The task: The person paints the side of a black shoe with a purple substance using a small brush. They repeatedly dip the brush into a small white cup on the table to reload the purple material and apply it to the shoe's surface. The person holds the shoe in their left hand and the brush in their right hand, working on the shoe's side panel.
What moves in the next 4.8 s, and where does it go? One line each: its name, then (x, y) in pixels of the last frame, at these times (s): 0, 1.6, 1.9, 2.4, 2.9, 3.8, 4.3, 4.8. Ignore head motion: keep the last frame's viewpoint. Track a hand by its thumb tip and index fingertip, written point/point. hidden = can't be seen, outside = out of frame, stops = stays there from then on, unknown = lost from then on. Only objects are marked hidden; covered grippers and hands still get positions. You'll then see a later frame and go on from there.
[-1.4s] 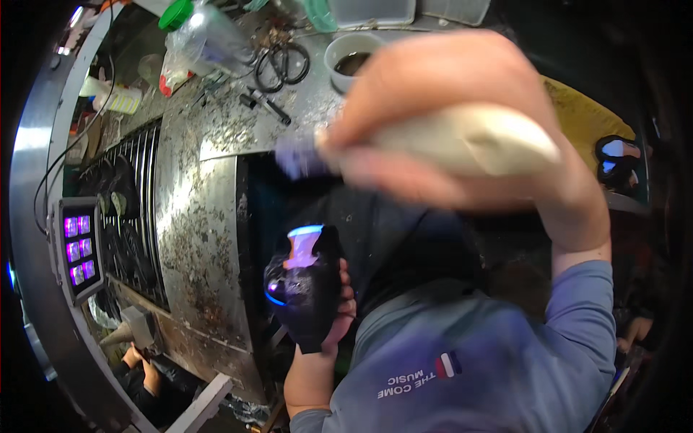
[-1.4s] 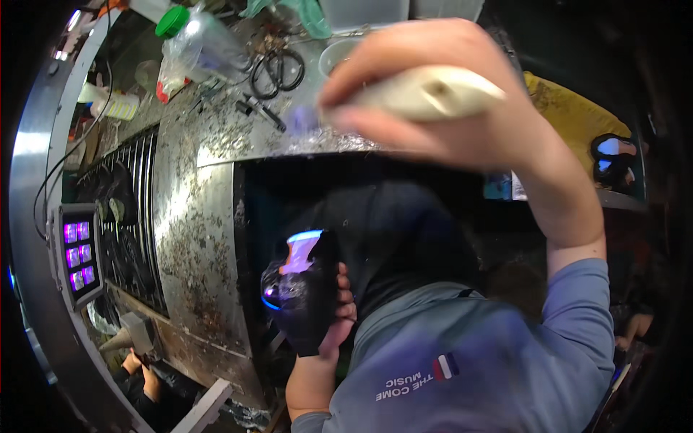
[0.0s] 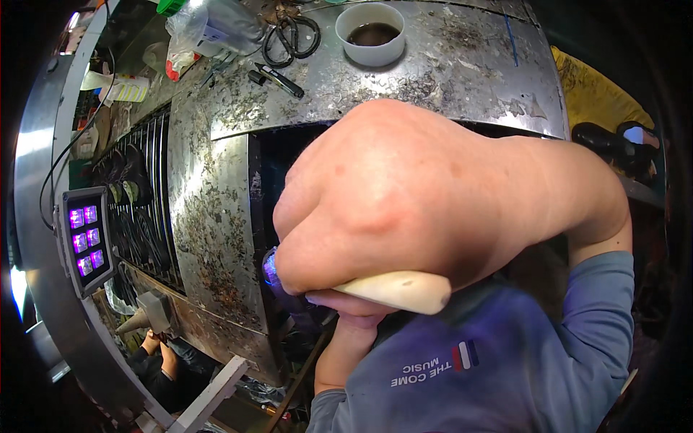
small wooden-handled brush: (352, 285) (367, 248) (378, 212) (426, 139) (454, 125) (573, 76) (580, 118) (653, 123)
black leather shoe: (299, 310) (321, 291) (334, 281) (267, 283) (153, 216) hidden hidden hidden
black leather shoe: (597, 140) (597, 140) (597, 140) (597, 140) (597, 140) (597, 140) (597, 140) (624, 129)
left hand: (325, 266)/(344, 269) (363, 262)/(367, 274) (363, 275)/(368, 275) (243, 285)/(278, 258) (145, 221)/(143, 220) (153, 179)/(134, 180) (219, 228)/(198, 217) (263, 240)/(240, 221)
right hand: (332, 289)/(345, 263) (363, 273)/(355, 255) (371, 244)/(356, 233) (422, 162)/(407, 140) (461, 147)/(444, 122) (558, 80)/(549, 54) (567, 140)/(575, 116) (639, 121)/(653, 118)

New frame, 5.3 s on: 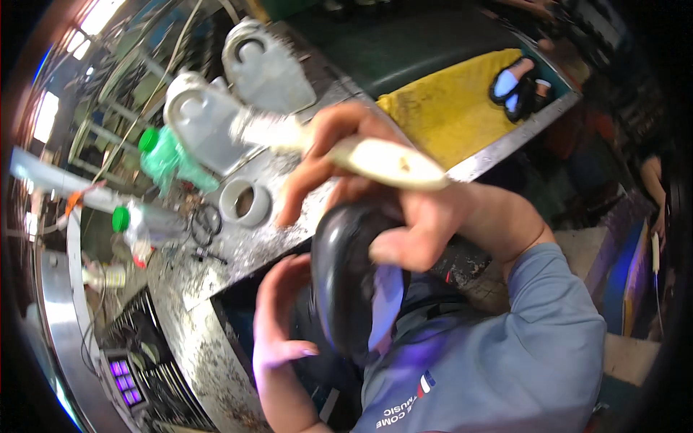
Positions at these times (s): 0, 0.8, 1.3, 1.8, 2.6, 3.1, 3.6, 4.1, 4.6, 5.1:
small wooden-handled brush: (341, 152) (236, 197) (231, 187) (246, 228) (277, 336) (297, 349) (272, 350) (247, 345) (251, 331) (265, 338)
black leather shoe: (360, 279) (312, 383) (276, 398) (278, 391) (277, 395) (272, 388) (270, 385) (277, 384) (284, 379) (287, 379)
left hand: (320, 354)/(287, 256) (327, 405)/(308, 369) (301, 401)/(266, 382) (265, 403)/(252, 398) (269, 411)/(262, 403) (254, 397)/(248, 392) (266, 391)/(235, 380) (305, 394)/(259, 377) (317, 405)/(284, 379) (288, 394)/(287, 372)
right hand: (372, 253)/(304, 146) (237, 205)/(237, 195) (222, 199)/(222, 188) (245, 243)/(237, 234) (276, 360)/(272, 356) (292, 369)/(282, 367) (266, 372)/(251, 368) (232, 361)/(220, 357) (238, 345)/(230, 343) (258, 351)/(250, 350)

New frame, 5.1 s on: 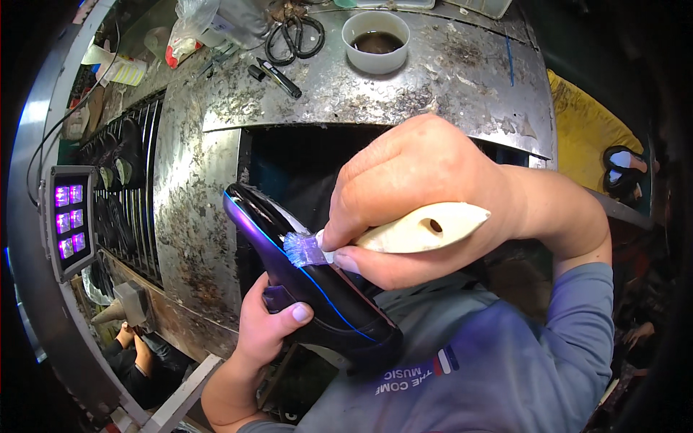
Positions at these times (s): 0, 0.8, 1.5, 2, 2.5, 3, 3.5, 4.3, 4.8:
small wooden-handled brush: (384, 237) (401, 10) (404, 15) (348, 228) (394, 283) (424, 309) (480, 360) (387, 30) (396, 14)
black leather shoe: (311, 281) (313, 284) (306, 281) (306, 281) (292, 277) (283, 276) (285, 264) (308, 262) (301, 264)
left hand: (310, 306)/(307, 268) (276, 281)/(298, 263) (262, 274)/(290, 253) (276, 277)/(296, 250) (267, 272)/(286, 254) (239, 269)/(267, 245) (255, 255)/(289, 231) (330, 259)/(361, 243) (325, 259)/(352, 239)
right hand: (351, 250)/(344, 244) (386, 20)/(386, 9) (383, 23)/(380, 11) (328, 250)/(330, 227) (366, 293)/(366, 275) (406, 312)/(417, 281) (421, 322)/(422, 298) (386, 34)/(387, 25) (376, 22)/(374, 8)

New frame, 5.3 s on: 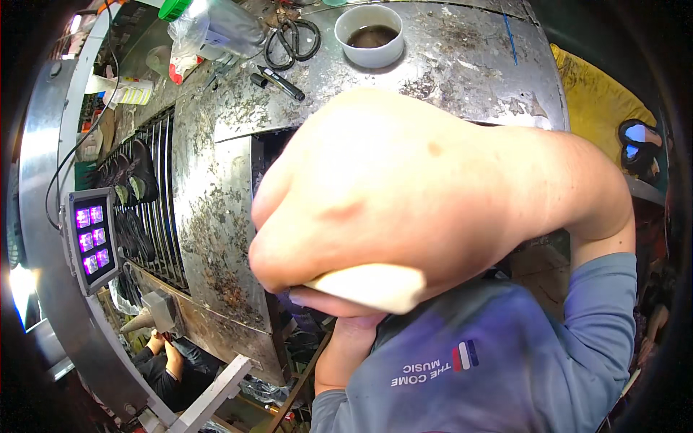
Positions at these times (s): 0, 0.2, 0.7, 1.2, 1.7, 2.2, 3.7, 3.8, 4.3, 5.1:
small wooden-handled brush: (352, 286) (328, 301) (344, 278) (365, 266) (370, 246) (377, 201) (424, 92) (434, 93) (610, 110) (654, 129)
black leather shoe: (303, 313) (299, 313) (286, 312) (302, 316) (307, 307) (319, 293) (155, 169) stops
black leather shoe: hidden hidden hidden hidden hidden hidden hidden hidden (606, 158) (632, 131)
left hand: (333, 268)/(345, 262) (336, 259)/(348, 257) (352, 259)/(349, 270) (360, 268)/(355, 289) (365, 265)/(369, 275) (367, 280)/(371, 278) (145, 173)/(130, 184) (150, 171)/(132, 178) (263, 235)/(236, 218) (353, 248)/(339, 225)
right hand: (322, 300)/(318, 257) (333, 319)/(314, 264) (342, 302)/(333, 264) (350, 294)/(340, 281) (362, 275)/(351, 257) (372, 226)/(362, 217) (430, 109)/(417, 89) (429, 110)/(416, 88) (599, 118)/(601, 104) (636, 121)/(651, 115)

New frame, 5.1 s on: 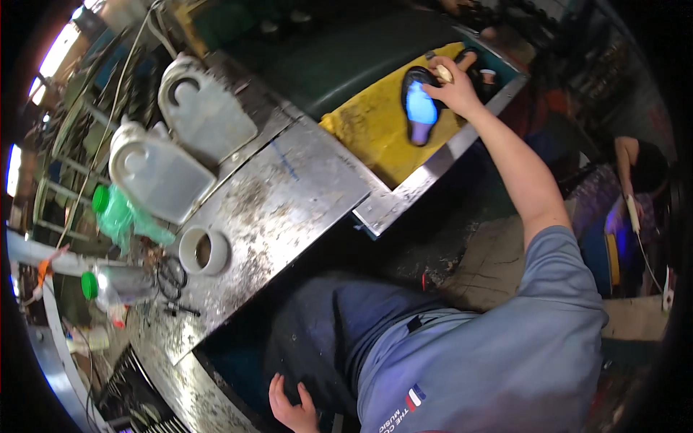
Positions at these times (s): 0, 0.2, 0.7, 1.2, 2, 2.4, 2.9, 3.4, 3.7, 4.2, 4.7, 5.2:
small wooden-handled brush: (441, 68) (434, 60) (206, 293) (188, 248) (190, 240) (199, 256) (245, 371) (262, 376) (276, 383) (278, 392) (254, 401) (245, 391)
black leather shoe: (420, 105) (393, 107) (288, 379) (303, 409) (283, 424) (289, 423) (287, 428) (284, 427) (283, 424) (281, 420) (272, 417) (274, 414)
left hand: (303, 384)/(281, 377) (303, 378)/(281, 369) (291, 412)/(275, 339) outside/(294, 399) (314, 429)/(280, 418) (264, 431)/(251, 426) outside outside/(250, 430) (261, 430)/(238, 424) (272, 422)/(230, 416) (303, 422)/(259, 412) outside/(284, 413)
right hand: (423, 87)/(429, 63) (407, 93)/(418, 53) (234, 369)/(179, 304) (183, 263)/(185, 248) (183, 253)/(181, 242) (194, 276)/(191, 263) (246, 393)/(240, 388) (265, 401)/(258, 400) (276, 405)/(266, 405) (271, 411)/(259, 412) (244, 410)/(227, 411) (236, 401)/(223, 403)

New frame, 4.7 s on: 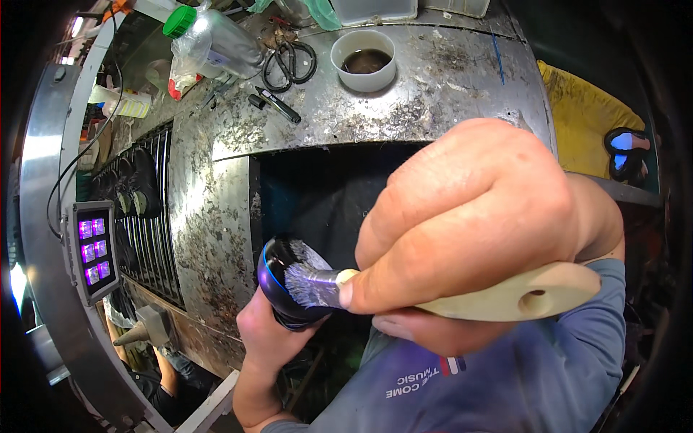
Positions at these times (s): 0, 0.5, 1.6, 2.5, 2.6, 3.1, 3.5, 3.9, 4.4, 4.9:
small wooden-handled brush: (444, 296) (392, 262) (373, 146) (378, 52) (369, 89) (367, 264) (393, 294) (414, 314) (457, 333) (494, 350)
black leather shoe: (297, 284) (308, 284) (320, 292) (314, 291) (314, 290) (307, 286) (300, 286) (302, 287) (309, 289) (324, 288)
left hand: (328, 310)/(289, 270) (342, 337)/(319, 289) (292, 304)/(311, 273) (287, 301)/(303, 270) (287, 302)/(302, 270) (292, 294)/(307, 263) (290, 293)/(298, 269) (266, 293)/(290, 272) (256, 284)/(281, 256) (276, 274)/(314, 244)
right hand: (387, 297)/(365, 290) (350, 266)/(330, 261) (353, 183)/(341, 155) (357, 68)/(351, 50) (351, 115)/(342, 92) (346, 280)/(333, 268) (378, 296)/(384, 281) (410, 314)/(415, 291) (426, 318)/(438, 291) (453, 318)/(450, 301)

